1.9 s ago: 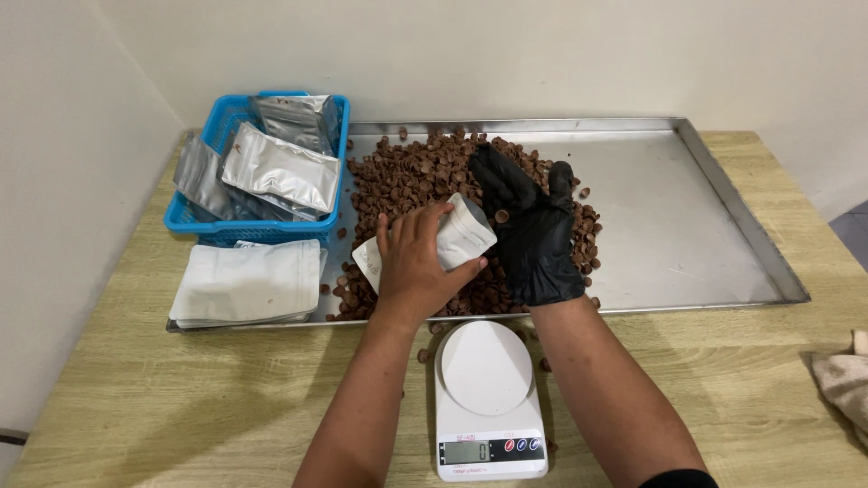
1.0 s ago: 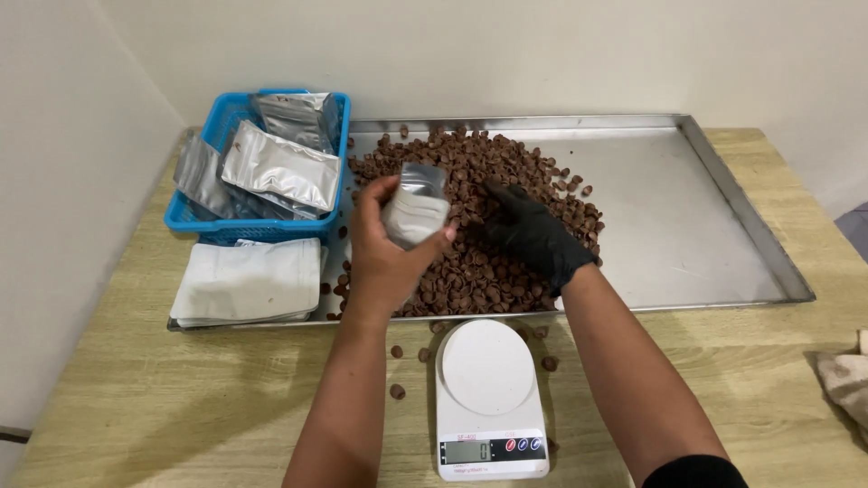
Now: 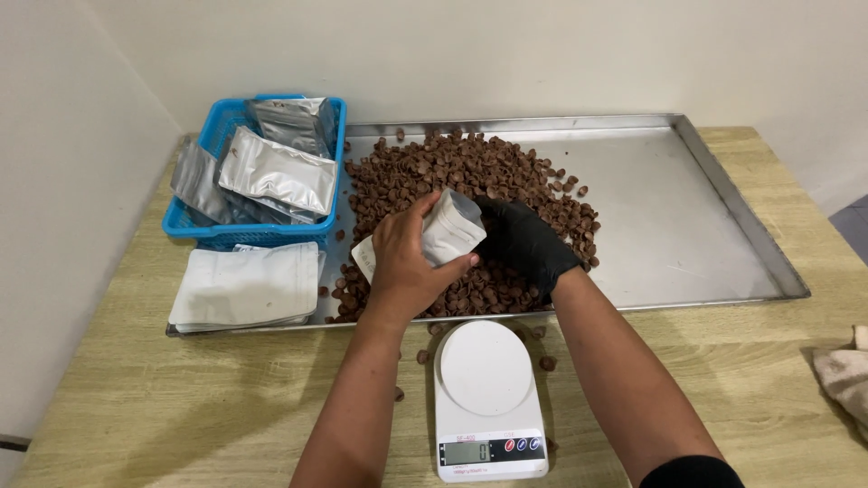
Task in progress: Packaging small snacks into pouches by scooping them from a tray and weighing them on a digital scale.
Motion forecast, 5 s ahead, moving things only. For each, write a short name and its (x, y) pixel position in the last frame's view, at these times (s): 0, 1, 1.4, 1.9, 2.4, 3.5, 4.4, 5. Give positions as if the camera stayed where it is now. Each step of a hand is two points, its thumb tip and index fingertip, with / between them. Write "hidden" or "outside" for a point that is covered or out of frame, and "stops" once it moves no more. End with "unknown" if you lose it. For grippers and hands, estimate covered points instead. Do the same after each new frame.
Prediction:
white and silver foil pouch: (434, 236) (432, 238) (432, 237) (432, 238) (436, 240) (440, 242) (366, 218) (421, 230)
handful of brown chocolate snacks: hidden hidden (519, 219) (520, 209) (521, 211) (497, 196) hidden hidden
left hand: (473, 264)/(434, 195) (474, 264)/(435, 197) (473, 264)/(434, 197) (473, 263)/(437, 195) (479, 267)/(444, 197) (485, 269)/(451, 199) (407, 212)/(344, 176) (452, 260)/(411, 186)
right hand: (460, 247)/(469, 204) (504, 211)/(504, 199) (517, 194)/(511, 184) (536, 180)/(514, 179) (529, 182)/(509, 175) (546, 152)/(491, 149) (482, 282)/(501, 238) (489, 290)/(494, 231)

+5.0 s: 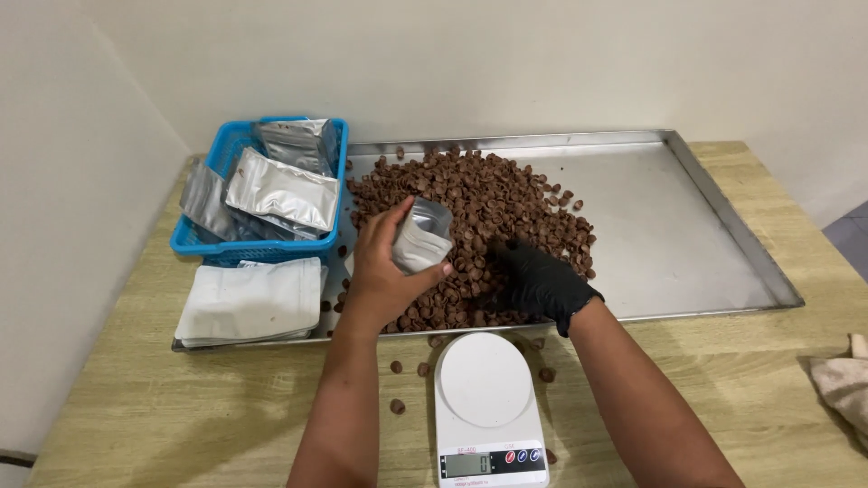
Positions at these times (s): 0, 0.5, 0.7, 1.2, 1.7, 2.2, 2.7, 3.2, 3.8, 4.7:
white and silver foil pouch: (418, 244) (425, 251) (424, 252) (424, 252) (424, 252) (429, 258) (432, 259) stops
handful of brown chocolate snacks: hidden hidden hidden (508, 236) (517, 231) (521, 229) (499, 215) stops
left hand: (448, 273)/(407, 202) (459, 278)/(426, 207) (461, 279)/(429, 208) (463, 280)/(431, 207) (460, 279)/(431, 209) (467, 283)/(442, 213) (470, 283)/(447, 213) stops
right hand: (487, 302)/(491, 245) (481, 293)/(480, 248) (493, 283)/(485, 249) (497, 243)/(493, 215) (539, 202)/(516, 209) (548, 204)/(530, 206) (526, 186)/(503, 183) (523, 179)/(488, 179) (522, 176)/(480, 171) (533, 184)/(493, 164)

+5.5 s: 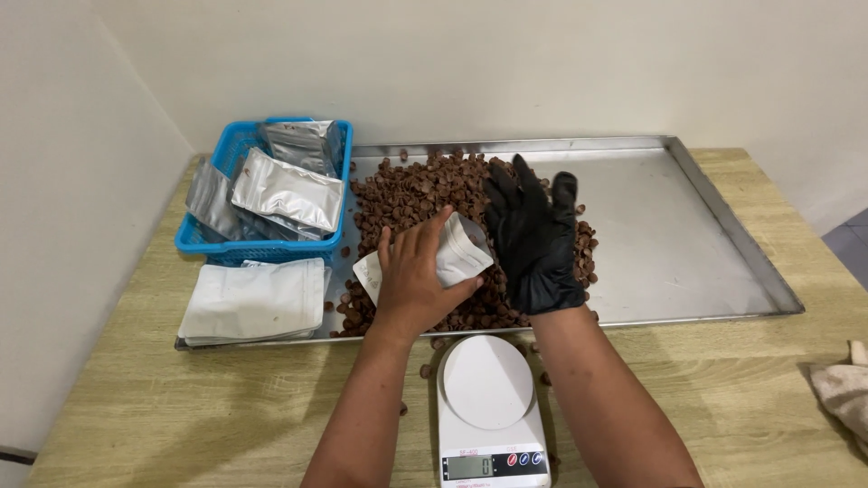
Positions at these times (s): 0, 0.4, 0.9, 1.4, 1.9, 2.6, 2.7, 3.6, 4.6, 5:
white and silver foil pouch: (441, 258) (380, 231) (424, 239) (432, 247) (432, 248) (438, 250) stops
handful of brown chocolate snacks: hidden hidden hidden hidden (491, 243) (515, 231) (516, 232) (514, 205) (508, 215) (505, 224)
left hand: (481, 284)/(448, 208) (413, 226)/(320, 195) (459, 272)/(408, 220) (468, 264)/(425, 215) (470, 273)/(420, 223) (476, 279)/(429, 221) (479, 281)/(432, 218) (491, 286)/(450, 209) (491, 285)/(447, 205) (489, 284)/(444, 203)
right hand: (565, 178)/(517, 159) (485, 234)/(496, 212) (463, 274)/(473, 228) (473, 274)/(475, 237) (475, 251)/(479, 234) (536, 205)/(502, 204) (543, 204)/(509, 198) (553, 173)/(509, 160) (576, 195)/(522, 160) (561, 190)/(510, 150)

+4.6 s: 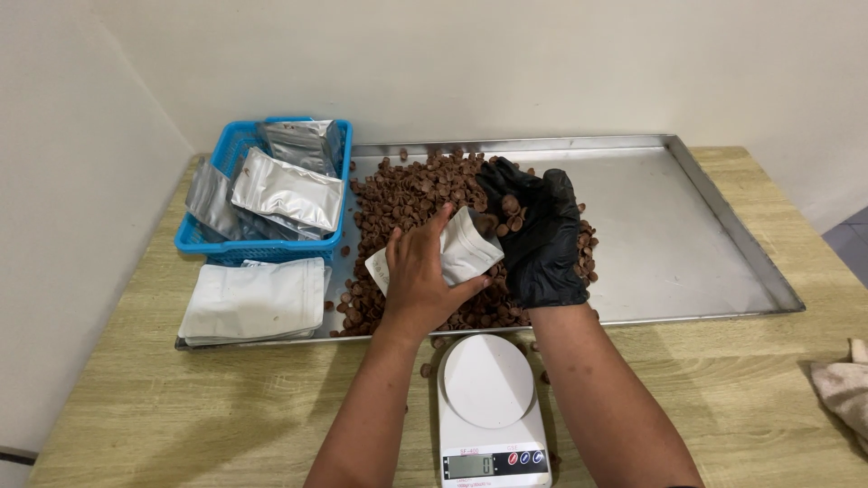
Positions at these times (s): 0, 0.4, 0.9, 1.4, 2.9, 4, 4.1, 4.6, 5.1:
white and silver foil pouch: (445, 251) (445, 250) (443, 249) (397, 232) (452, 242) (451, 253) stops
left hand: (491, 284)/(448, 204) (490, 283)/(444, 202) (488, 282)/(441, 200) (431, 237)/(379, 198) (473, 282)/(436, 210) (470, 292)/(460, 224) stops
right hand: (576, 194)/(522, 159) (561, 188)/(510, 149) (581, 168)/(516, 150) (486, 298)/(505, 230) (484, 286)/(495, 259) (560, 187)/(536, 183) (569, 184)/(533, 180) (577, 180)/(523, 170) (580, 193)/(533, 160)

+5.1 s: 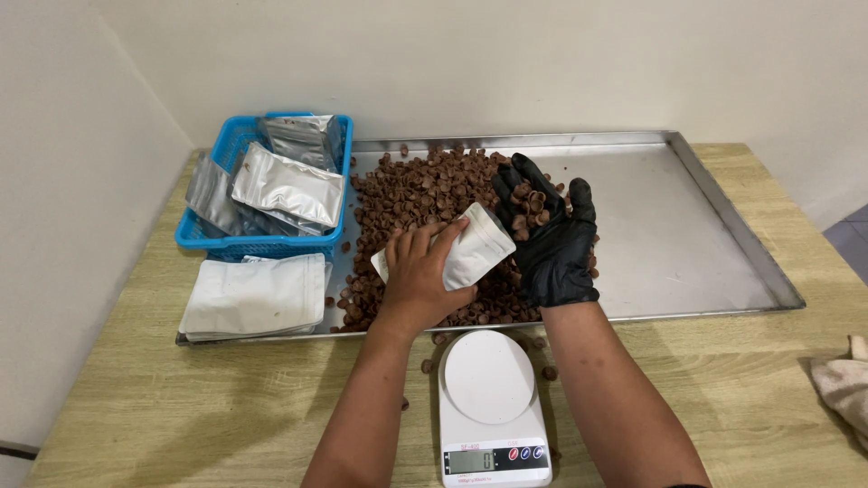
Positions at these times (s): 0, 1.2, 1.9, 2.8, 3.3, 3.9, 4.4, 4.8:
white and silver foil pouch: (454, 249) (455, 249) (454, 250) (395, 225) (440, 241) (444, 237) stops
left hand: (476, 292)/(464, 221) (475, 291)/(465, 221) (477, 291)/(465, 222) (443, 246)/(357, 193) (457, 278)/(413, 199) (463, 278)/(417, 200) (461, 285)/(425, 206) (457, 289)/(429, 210)
right hand: (583, 190)/(536, 156) (586, 179)/(534, 151) (573, 151)/(507, 150) (544, 199)/(551, 184) (487, 263)/(511, 219) (483, 261)/(501, 227) (481, 258)/(498, 226) (485, 265)/(499, 238)

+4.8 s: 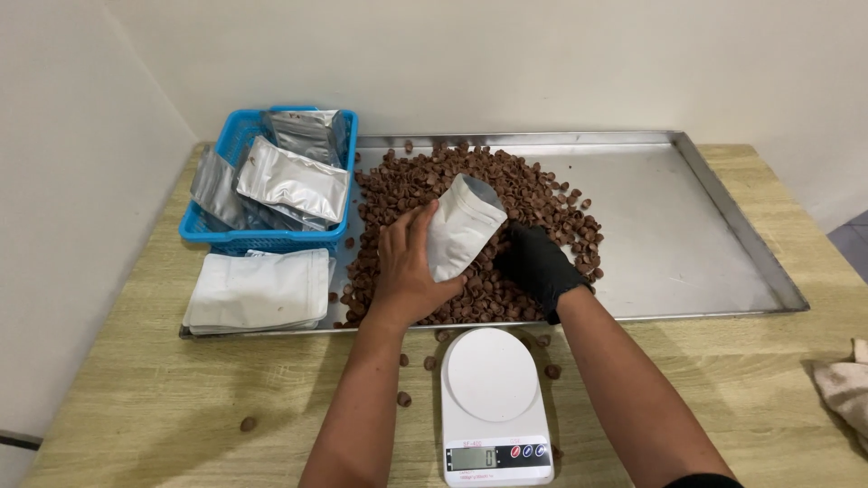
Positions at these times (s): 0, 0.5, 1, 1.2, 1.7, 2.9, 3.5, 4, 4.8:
handful of brown chocolate snacks: hidden hidden (537, 225) (542, 221) (544, 213) (536, 195) (531, 194) (528, 197) hidden
left hand: (461, 285)/(435, 206) (457, 284)/(437, 203) (455, 283)/(439, 203) (455, 283)/(442, 205) (457, 285)/(445, 208) (459, 289)/(450, 210) (461, 291)/(456, 212) (462, 290)/(455, 210) (465, 290)/(451, 207)
right hand: (489, 262)/(503, 235) (497, 237)/(513, 219) (567, 197)/(542, 200) (576, 196)/(540, 194) (577, 191)/(549, 186) (580, 163)/(541, 147) (595, 170)/(534, 153) (603, 153)/(522, 143) (584, 165)/(517, 151)

